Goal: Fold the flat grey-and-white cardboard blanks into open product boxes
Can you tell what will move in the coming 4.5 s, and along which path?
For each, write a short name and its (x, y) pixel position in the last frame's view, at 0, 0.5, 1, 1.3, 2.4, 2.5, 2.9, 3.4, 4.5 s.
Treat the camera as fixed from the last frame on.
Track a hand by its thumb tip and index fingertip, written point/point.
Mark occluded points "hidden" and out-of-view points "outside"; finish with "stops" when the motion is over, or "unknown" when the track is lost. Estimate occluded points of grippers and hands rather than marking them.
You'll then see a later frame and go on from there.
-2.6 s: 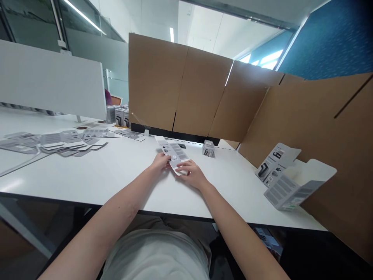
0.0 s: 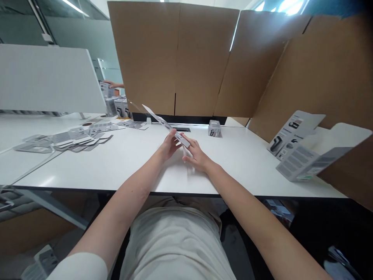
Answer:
grey-and-white cardboard box blank: (173, 133) (171, 129) (183, 139) (180, 144) (183, 146) (183, 146) (175, 138) (177, 138) (172, 133)
left hand: (177, 127)/(181, 135) (181, 130)/(176, 130) (190, 138)/(185, 137) (185, 135)/(180, 134) unknown
right hand: (180, 158)/(177, 139) (191, 141)/(194, 149) (188, 143)/(188, 144) (185, 148)/(186, 147) (192, 140)/(186, 137) (194, 139)/(186, 137) (183, 151)/(183, 142) (184, 152)/(185, 151) (188, 145)/(194, 151)

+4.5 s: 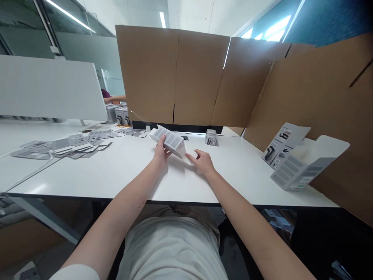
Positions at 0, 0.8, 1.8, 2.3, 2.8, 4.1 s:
grey-and-white cardboard box blank: (171, 142) (175, 143) (190, 141) (189, 141) (188, 135) (167, 143)
left hand: (166, 134)/(168, 137) (169, 134)/(174, 137) (183, 136)/(173, 136) unknown
right hand: (185, 153)/(192, 159) (184, 155)/(189, 158) (192, 155)/(197, 160) (190, 154)/(195, 160) (191, 154)/(194, 160) (184, 156)/(183, 151)

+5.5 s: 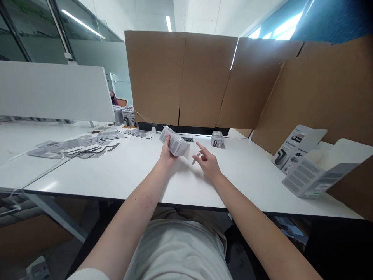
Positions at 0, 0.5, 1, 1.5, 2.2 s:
grey-and-white cardboard box blank: (175, 143) (175, 144) (183, 144) stops
left hand: (168, 134)/(175, 134) (165, 136)/(172, 137) (181, 137)/(184, 141) (184, 139)/(185, 142) (183, 140)/(185, 145)

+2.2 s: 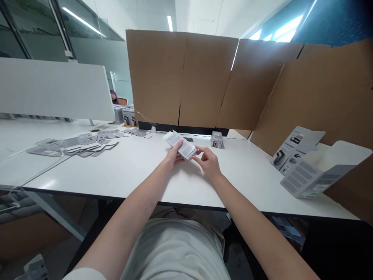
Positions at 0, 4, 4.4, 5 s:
grey-and-white cardboard box blank: (182, 146) (303, 172) stops
grey-and-white cardboard box blank: hidden (96, 143) (147, 152) (172, 156)
left hand: (183, 140)/(185, 145) (119, 153)/(109, 154) (161, 172)/(155, 169) (176, 164)/(168, 151)

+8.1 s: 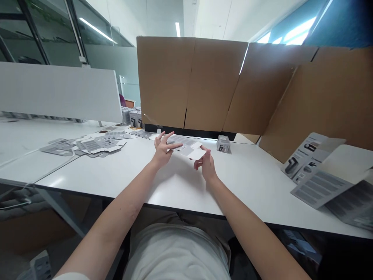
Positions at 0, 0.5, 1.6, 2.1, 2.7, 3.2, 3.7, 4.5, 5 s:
grey-and-white cardboard box blank: (184, 149) (178, 143) (169, 146) (173, 150) (180, 153) (175, 150) (179, 155) stops
left hand: (174, 146)/(181, 144) (174, 145)/(179, 143) (164, 138)/(173, 143) (170, 139)/(178, 148) (182, 146)/(183, 150) (182, 148)/(177, 146) (183, 147)/(181, 148) (184, 148)/(179, 147) (183, 147)/(179, 145)
right hand: (208, 148)/(195, 146) (186, 160)/(188, 152) (184, 161)/(186, 163) (187, 166)/(187, 163) (189, 164)/(189, 155) (191, 155)/(192, 152) (188, 157)/(188, 158) stops

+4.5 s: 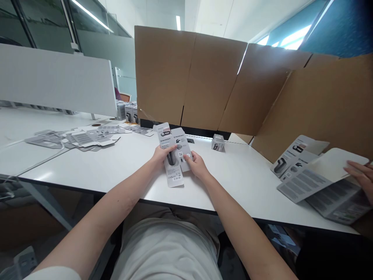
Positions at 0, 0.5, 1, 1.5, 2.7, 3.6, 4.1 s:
left hand: (179, 145)/(175, 143) (178, 144)/(174, 142) (177, 142)/(171, 141) (178, 142)/(170, 142) (173, 140)/(175, 144) (181, 145)/(183, 149) (175, 140)/(176, 144)
right hand: (182, 155)/(183, 155) (182, 155)/(182, 156) (182, 154)/(184, 155) (186, 151)/(186, 150) (178, 164)/(180, 152) (184, 162)/(186, 150) (180, 159)/(185, 149)

